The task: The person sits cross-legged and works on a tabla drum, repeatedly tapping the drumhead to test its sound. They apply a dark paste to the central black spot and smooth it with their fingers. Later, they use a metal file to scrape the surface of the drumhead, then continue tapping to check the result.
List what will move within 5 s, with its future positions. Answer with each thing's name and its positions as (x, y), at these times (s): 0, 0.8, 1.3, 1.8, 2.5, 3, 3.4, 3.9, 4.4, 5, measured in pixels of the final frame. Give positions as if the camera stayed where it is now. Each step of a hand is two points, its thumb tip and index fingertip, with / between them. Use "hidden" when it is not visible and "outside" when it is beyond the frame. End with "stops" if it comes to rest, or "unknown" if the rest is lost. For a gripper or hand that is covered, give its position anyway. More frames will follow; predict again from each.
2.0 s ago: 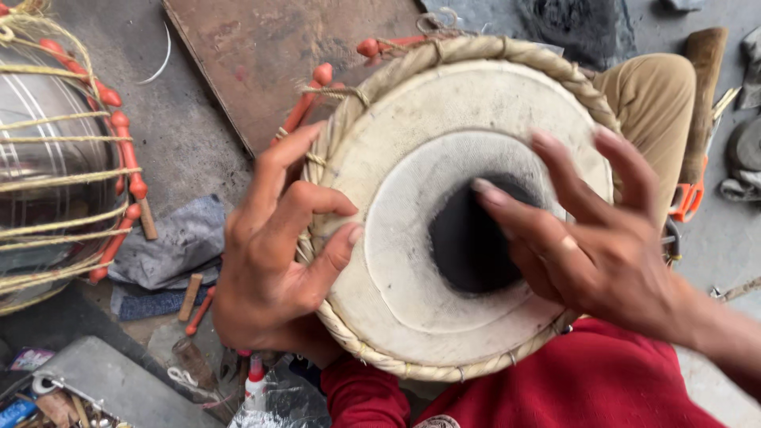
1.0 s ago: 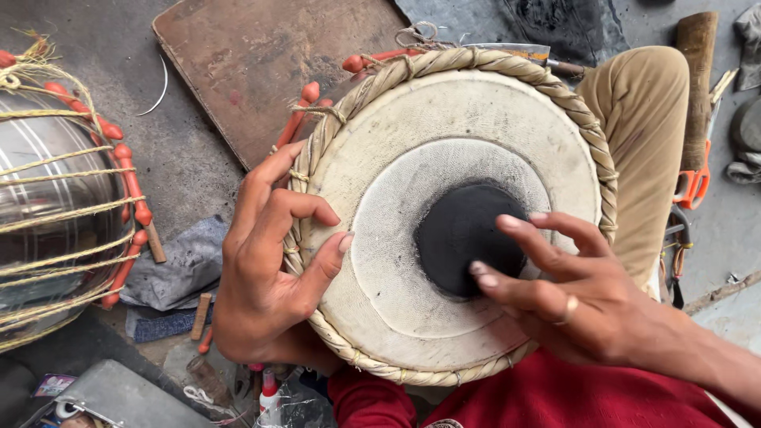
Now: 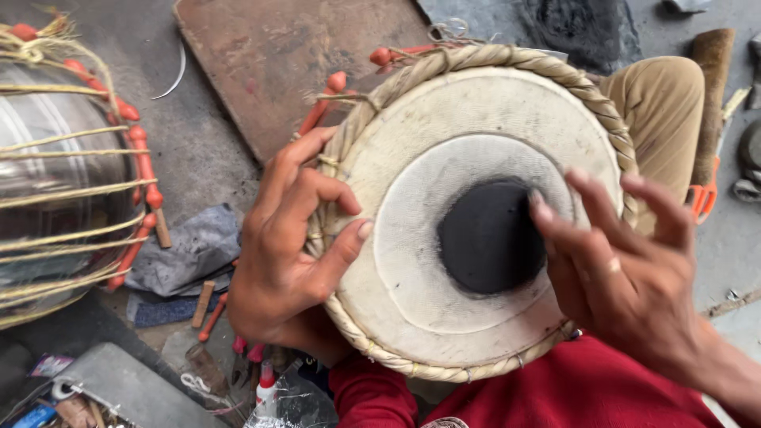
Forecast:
tabla drum with reddish-brown shell: (472, 215) (458, 221) (457, 228) (457, 226) (453, 224) (449, 224) (458, 224) (459, 221) (462, 222) (456, 218)
left hand: (366, 226)/(343, 200) (359, 228)/(337, 204) (357, 232)/(333, 214) (356, 232)/(331, 213) (357, 229)/(329, 212) (354, 229)/(325, 215) (357, 227)/(329, 213) (361, 224)/(331, 207) (361, 225)/(332, 211) (360, 223)/(330, 215)
right hand: (558, 239)/(546, 209) (531, 299)/(509, 282) (542, 296)/(518, 277) (547, 296)/(534, 282) (533, 283)/(510, 264) (531, 277)/(515, 260) (556, 274)/(545, 261) (565, 275)/(554, 257) (550, 269)/(531, 249) (565, 237)/(557, 210)

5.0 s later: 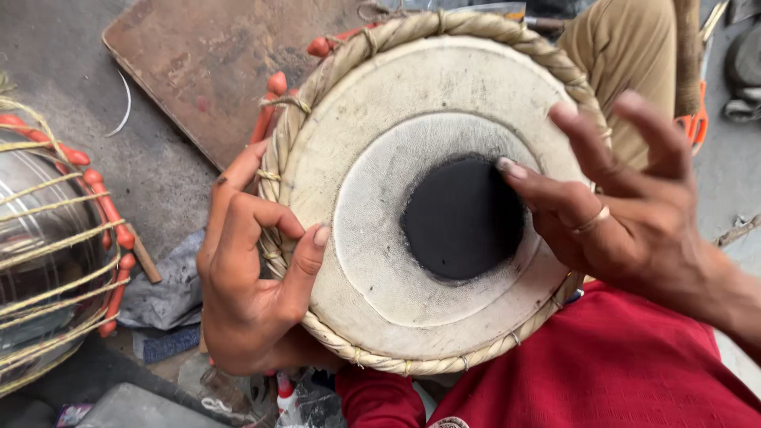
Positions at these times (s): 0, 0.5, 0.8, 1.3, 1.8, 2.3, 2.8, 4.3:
tabla drum with reddish-brown shell: (436, 199) (443, 191) (450, 184) (454, 190) (428, 199) (367, 189) (369, 120) (335, 111)
left hand: (323, 229)/(291, 226) (327, 217)/(297, 220) (332, 215)/(298, 220) (374, 260)/(315, 255) (374, 282)/(316, 277) (297, 226)/(240, 232) (262, 272)/(249, 269) (266, 184)/(245, 187)
right hand: (542, 200)/(527, 176) (542, 197)/(522, 180) (548, 319)/(516, 277) (613, 408)/(583, 335) (623, 418)/(590, 353) (609, 228)/(642, 210) (554, 53)/(576, 30) (457, 17)/outside

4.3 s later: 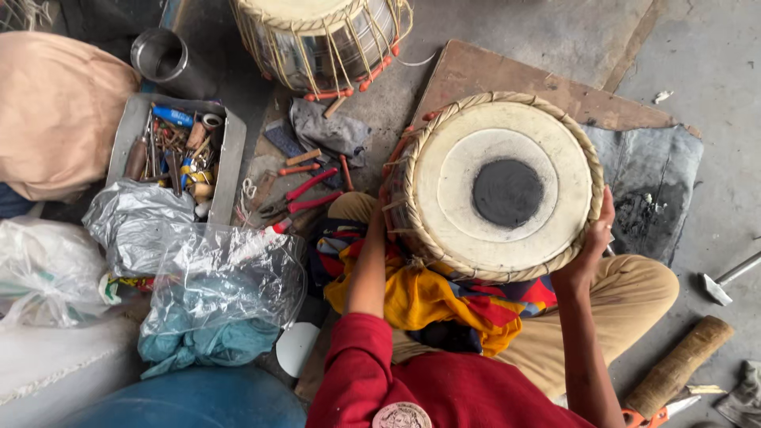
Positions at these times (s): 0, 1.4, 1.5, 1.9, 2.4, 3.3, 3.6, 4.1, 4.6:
tabla drum with reddish-brown shell: (497, 188) (536, 206) stops
flexible dark metal scraper strip: hidden (571, 244) (619, 295) (631, 266) (641, 260) (607, 278) (603, 282) (594, 280) (537, 296)
left hand: (409, 176)/(399, 165) (480, 258)/(487, 235) (531, 292)/(526, 284) (538, 271)/(521, 276) (530, 255)/(517, 263) (505, 246)/(488, 253) (507, 249)/(492, 255) (500, 247)/(484, 252) (498, 267)/(479, 263)
right hand: (603, 221)/(604, 185) (570, 298)/(598, 245) (613, 332)/(598, 243) (635, 284)/(605, 250) (634, 285)/(664, 247) (601, 300)/(591, 241) (608, 305)/(588, 258) (601, 300)/(586, 250) (536, 301)/(539, 285)

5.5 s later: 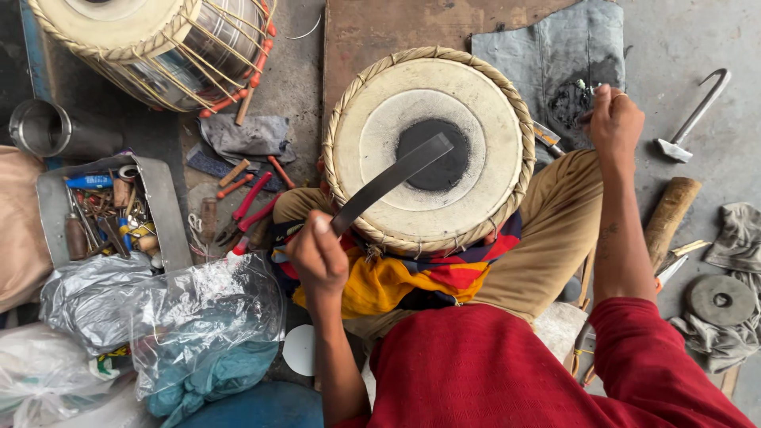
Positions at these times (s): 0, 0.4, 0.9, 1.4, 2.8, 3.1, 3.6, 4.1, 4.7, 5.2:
flexible dark metal scraper strip: (389, 177) (457, 200) (441, 119) (438, 202) (452, 184) (519, 142) (529, 120) (552, 122) (537, 145) (454, 155)
left hand: (318, 219)/(330, 231) (403, 199)/(399, 207) (382, 145)/(393, 126) (367, 232)/(393, 204) (385, 225)/(409, 195) (430, 213)/(436, 193) (472, 217)/(463, 208) (483, 218)/(476, 211) (482, 235)/(476, 232) (425, 226)/(424, 225)
right hand: (600, 93)/(594, 96) (501, 188)/(504, 181) (496, 137)/(491, 124) (497, 217)/(474, 201) (507, 191)/(490, 179) (511, 203)/(562, 137) (495, 206)/(478, 203) (516, 183)/(500, 176) (569, 136)/(558, 126) (695, 86)/(673, 92)

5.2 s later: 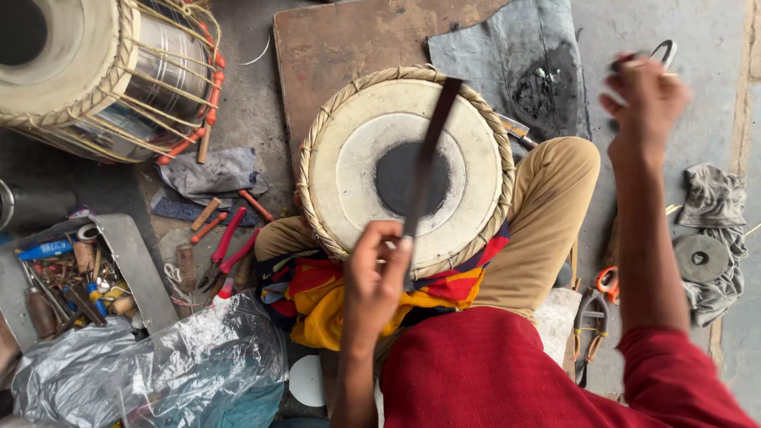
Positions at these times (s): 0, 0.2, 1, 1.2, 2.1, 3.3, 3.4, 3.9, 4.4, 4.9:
flexible dark metal scraper strip: (424, 164) (392, 163) (381, 167) (369, 169) (296, 135) (315, 148) (320, 150) (317, 149) (316, 147) (319, 143)
left hand: (408, 240)/(407, 239) (382, 228)/(380, 229) (373, 238)/(372, 233) (367, 236)/(365, 232) (331, 215)/(326, 216) (330, 227)/(328, 230) (331, 227)/(330, 229) stops
right hand: (642, 62)/(623, 69) (578, 77)/(564, 70) (567, 73)/(551, 59) (562, 75)/(544, 63) (573, 54)/(585, 33) (425, 193)/(410, 151) (443, 210)/(438, 160) (433, 220)/(432, 166) (434, 235)/(436, 184) (436, 244)/(439, 191)

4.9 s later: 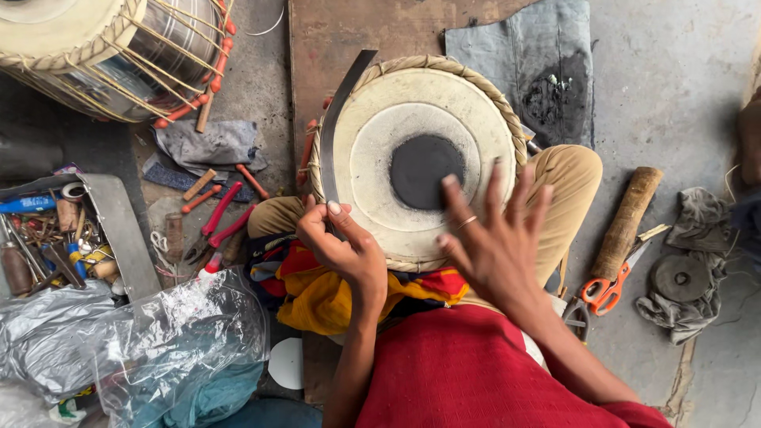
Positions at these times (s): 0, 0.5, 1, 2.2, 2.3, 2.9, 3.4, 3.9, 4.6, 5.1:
tabla drum with reddish-brown shell: (419, 163) (419, 163) (419, 163) (419, 163) (419, 163) (419, 163) (419, 163) (421, 162) (413, 161) (402, 157)
flexible dark metal scraper strip: (328, 122) (326, 126) (334, 125) (351, 125) (347, 126) (342, 128) (314, 123) hidden hidden hidden
left hand: (335, 206)/(334, 209) (334, 207)/(332, 211) (338, 208)/(334, 211) (348, 206)/(343, 209) (349, 205)/(344, 208) (347, 205)/(345, 205) (301, 149)/(303, 151) (310, 131)/(313, 130) (487, 234)/(496, 170) (491, 230)/(494, 158)
right hand: (435, 238)/(444, 186) (431, 239)/(434, 188) (422, 239)/(426, 187) (424, 135)/(435, 83) (458, 124)/(478, 68) (493, 64)/(482, 14) (572, 61)/(560, 75) (483, 177)/(518, 129) (538, 159)/(512, 123) (527, 145)/(502, 115)

